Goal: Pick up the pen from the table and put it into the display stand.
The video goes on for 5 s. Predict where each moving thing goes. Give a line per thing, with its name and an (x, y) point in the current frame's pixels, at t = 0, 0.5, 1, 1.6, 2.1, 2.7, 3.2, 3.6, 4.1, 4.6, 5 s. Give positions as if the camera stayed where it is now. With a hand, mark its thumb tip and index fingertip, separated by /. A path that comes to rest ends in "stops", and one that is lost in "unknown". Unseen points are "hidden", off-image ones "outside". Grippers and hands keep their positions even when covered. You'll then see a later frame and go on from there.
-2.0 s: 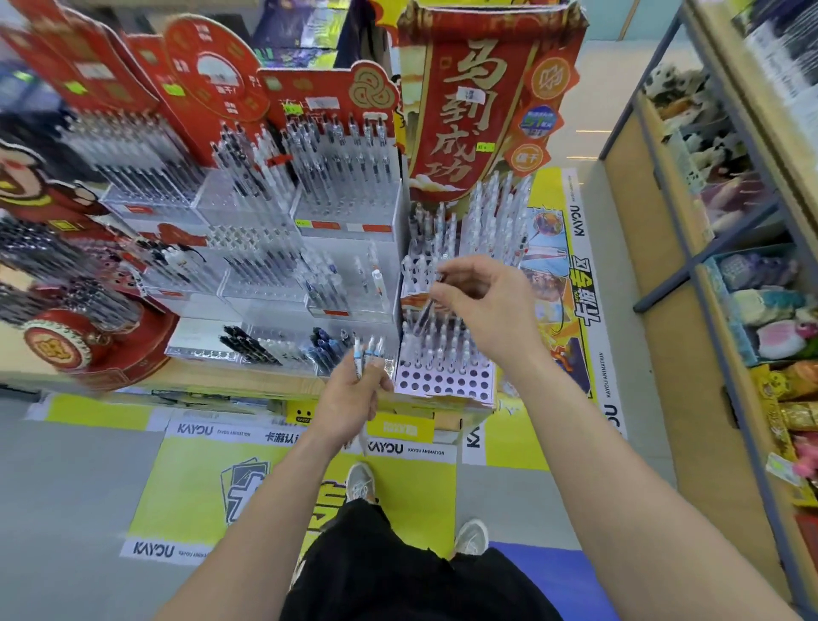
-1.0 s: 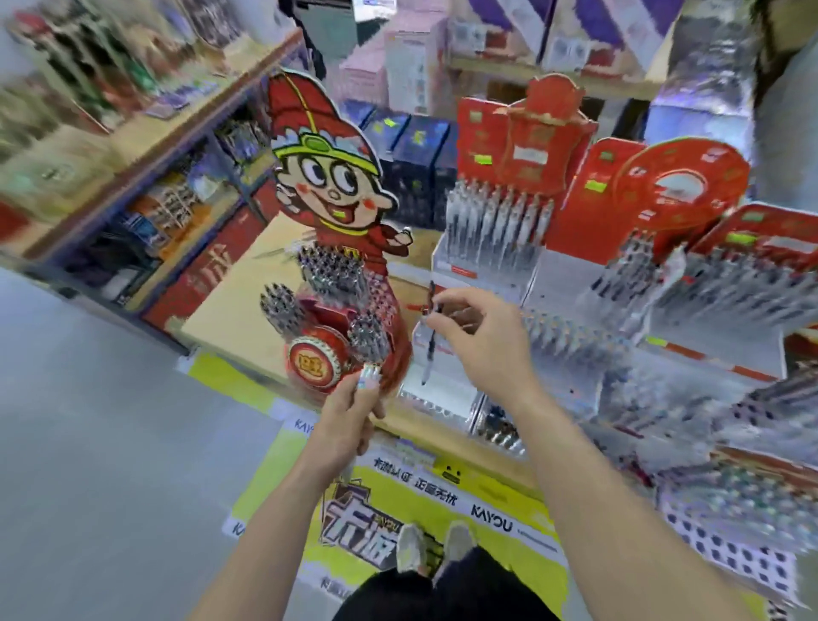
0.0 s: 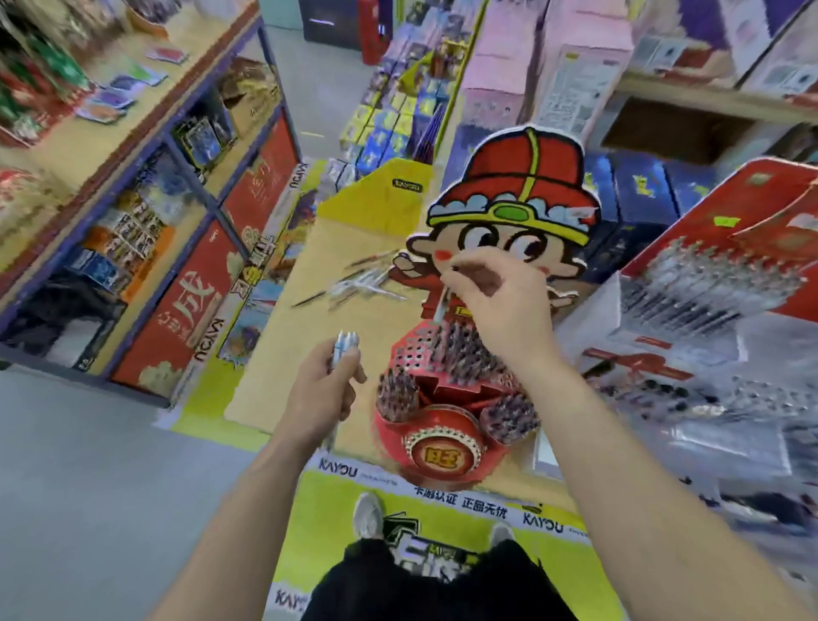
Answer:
dark-topped gel pen: (442, 305) (424, 319) (423, 324) (428, 324) hidden hidden hidden hidden hidden hidden hidden
small bunch of white and blue pens: (343, 352) (340, 349) (348, 340) (362, 341) (390, 327) (444, 333) (687, 444) outside outside outside outside
white gel pen: hidden hidden hidden hidden (402, 312) (543, 346) outside outside outside outside outside
left hand: (352, 348)/(357, 357) (349, 348)/(356, 351) (358, 336)/(366, 336) (358, 341)/(381, 335) (395, 326)/(404, 344) (447, 341)/(455, 352) (690, 454)/(697, 473) outside outside outside outside
right hand: (448, 271)/(447, 267) (429, 298)/(428, 295) (425, 311)/(424, 311) (431, 313)/(431, 316) (403, 301)/(413, 291) (564, 315)/(584, 298) outside outside outside outside outside

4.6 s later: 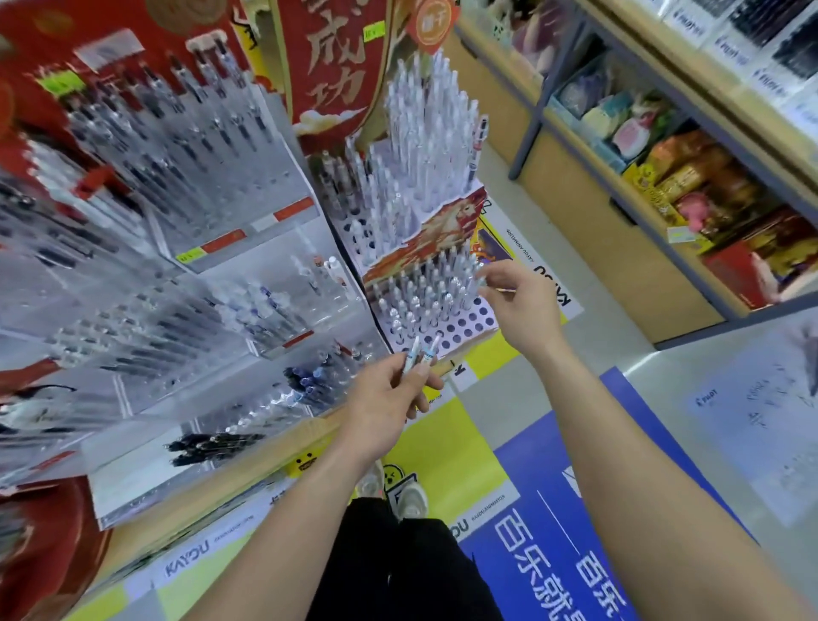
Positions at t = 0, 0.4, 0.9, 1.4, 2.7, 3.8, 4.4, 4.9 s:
small bunch of white and blue pens: (421, 356) (422, 355) (476, 341) hidden hidden hidden hidden hidden
white gel pen: hidden hidden (490, 324) (514, 276) (487, 288) hidden hidden hidden
white gel pen: hidden hidden hidden (459, 368) (454, 399) (418, 327) (408, 342) (405, 340)
left hand: (418, 365)/(431, 384) (420, 366)/(433, 372) (485, 347)/(495, 340) (467, 366)/(474, 353) (446, 381)/(470, 372) (409, 390)/(394, 373) (406, 407)/(379, 374) (409, 409)/(378, 372)
right hand: (485, 289)/(476, 277) (483, 296)/(470, 285) (488, 322)/(492, 310) (513, 265)/(520, 259) (489, 285)/(488, 275) (423, 320)/(420, 310) (412, 339)/(403, 328) (410, 345)/(398, 336)

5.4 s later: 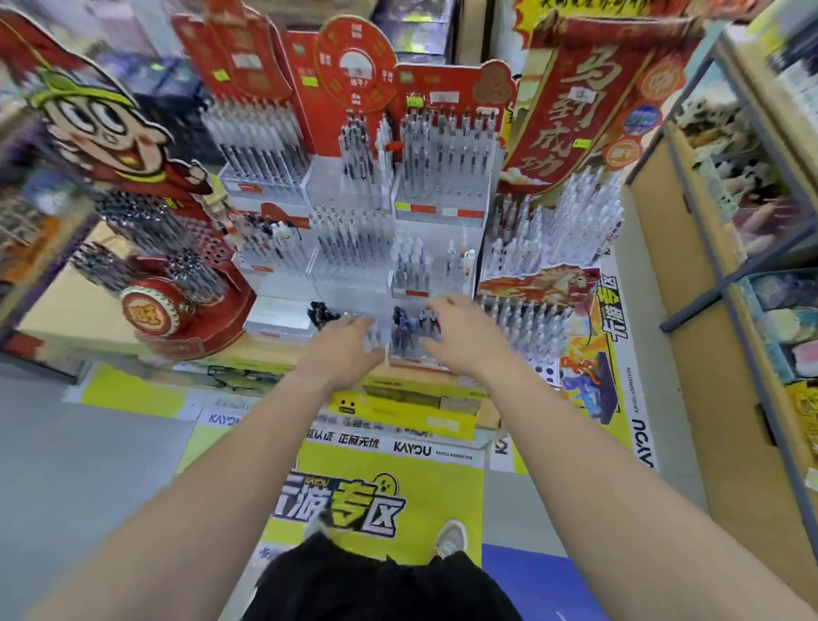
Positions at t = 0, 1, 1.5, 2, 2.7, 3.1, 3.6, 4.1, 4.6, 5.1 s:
bunch of assorted pens: hidden (159, 216) (159, 216) (159, 216) (160, 213) (154, 213) (157, 212) (160, 210) (168, 213) (174, 206)
slim white pen: hidden hidden hidden (146, 215) (144, 225) (137, 238) (137, 232) (145, 231) (153, 231) (162, 230)
left hand: (383, 346)/(372, 314) outside outside (97, 210)/(113, 193) (138, 228)/(154, 209) (137, 214)/(158, 205) (130, 224)/(153, 211) (142, 223)/(163, 203) (149, 226)/(172, 203) (161, 210)/(180, 195)
right hand: (421, 337)/(430, 303) outside/(22, 227) (5, 207)/(33, 182) (136, 214)/(166, 219) (147, 215)/(182, 216) (132, 235)/(154, 239) (129, 241)/(132, 243) (161, 224)/(192, 223) (158, 221)/(188, 220) (150, 235)/(181, 229)

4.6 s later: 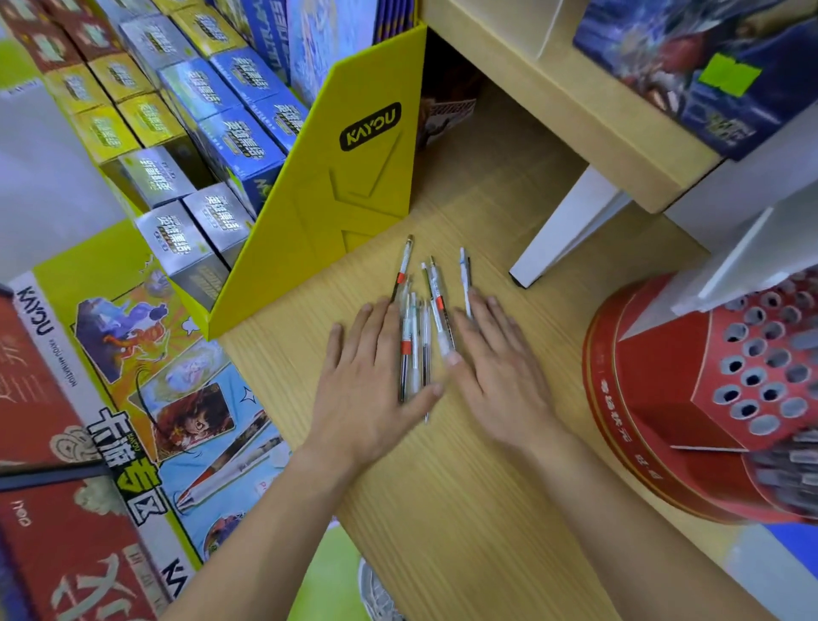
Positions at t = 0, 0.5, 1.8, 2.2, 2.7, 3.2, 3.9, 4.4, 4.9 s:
bunch of assorted pens: (419, 327) (413, 306) (414, 304) (411, 308) (421, 286) (425, 289) (368, 325) (352, 359) (433, 466)
white pen with blue label: hidden hidden hidden hidden hidden hidden (488, 300) (472, 308) (542, 466)
slim white pen: (472, 372) (481, 356) (454, 297) hidden hidden hidden hidden hidden hidden
left hand: (440, 376)/(391, 307) (420, 331)/(381, 282) (394, 322)/(366, 281) (406, 301)/(379, 267) (447, 315)/(389, 261) (432, 312)/(400, 268) (388, 332)/(371, 312) (374, 355)/(359, 348) (467, 487)/(450, 475)
right hand: (451, 349)/(456, 308) (483, 383)/(505, 323) (450, 333)/(464, 282) (446, 342)/(449, 286) (462, 349)/(451, 309) (489, 357)/(482, 323) (460, 332)/(472, 330) (469, 341)/(478, 352) (535, 510)/(541, 482)

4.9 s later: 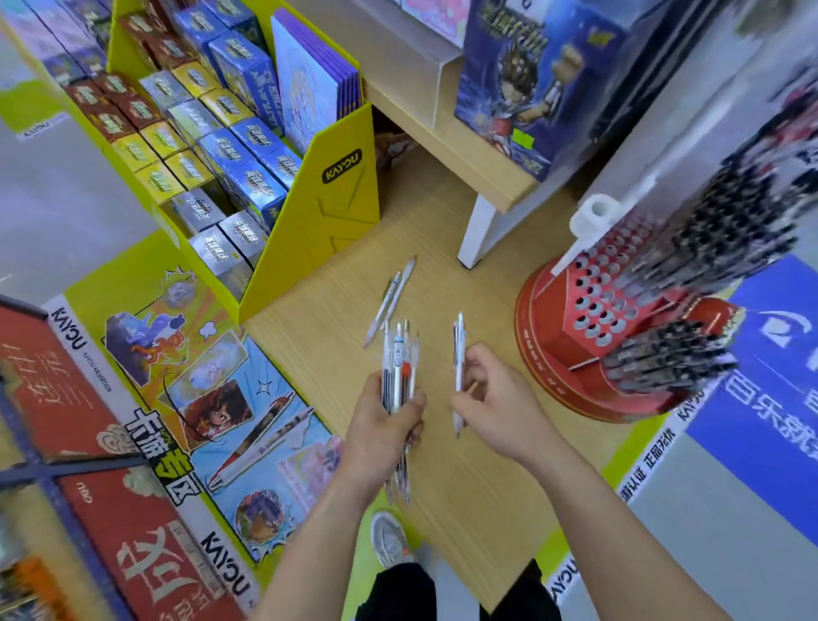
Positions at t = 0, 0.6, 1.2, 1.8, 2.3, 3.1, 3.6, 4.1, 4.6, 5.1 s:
bunch of assorted pens: (397, 384) (605, 449) outside outside outside outside outside outside outside outside
white pen with blue label: (459, 371) (705, 411) outside outside outside outside outside hidden hidden hidden
left hand: (419, 394)/(408, 389) (652, 477)/(618, 451) outside outside outside outside outside outside outside outside
right hand: (455, 397)/(458, 380) (689, 458)/(697, 440) outside outside outside outside outside outside outside outside

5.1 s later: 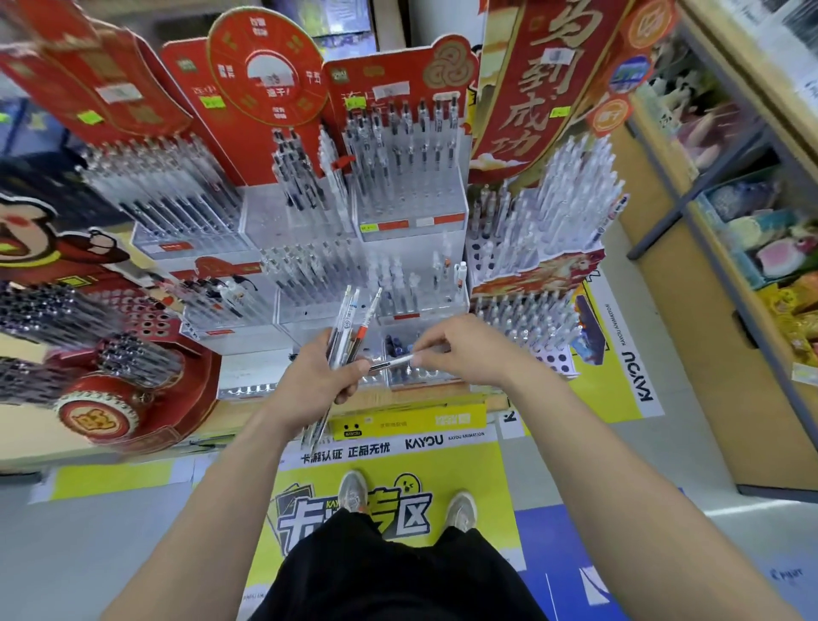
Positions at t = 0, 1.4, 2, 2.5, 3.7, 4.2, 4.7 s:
bunch of assorted pens: (340, 352) (428, 380) (426, 380) (420, 381) (424, 373) (266, 353) (109, 299)
white pen with dark tip: (399, 361) (529, 339) (524, 345) (515, 349) hidden hidden hidden
clear pen with orange band: (362, 332) (443, 369) (441, 369) (437, 371) (462, 339) (345, 261) (162, 164)
left hand: (365, 362)/(358, 348) (448, 397)/(441, 385) (445, 396)/(438, 382) (440, 397)/(434, 384) (448, 382)/(446, 369) (295, 352)/(291, 340) (137, 301)/(142, 291)
right hand: (411, 357)/(411, 358) (529, 341)/(533, 350) (526, 351)/(532, 361) (515, 359)/(520, 373) (464, 322)/(473, 310) (331, 237)/(335, 224) (159, 145)/(162, 130)

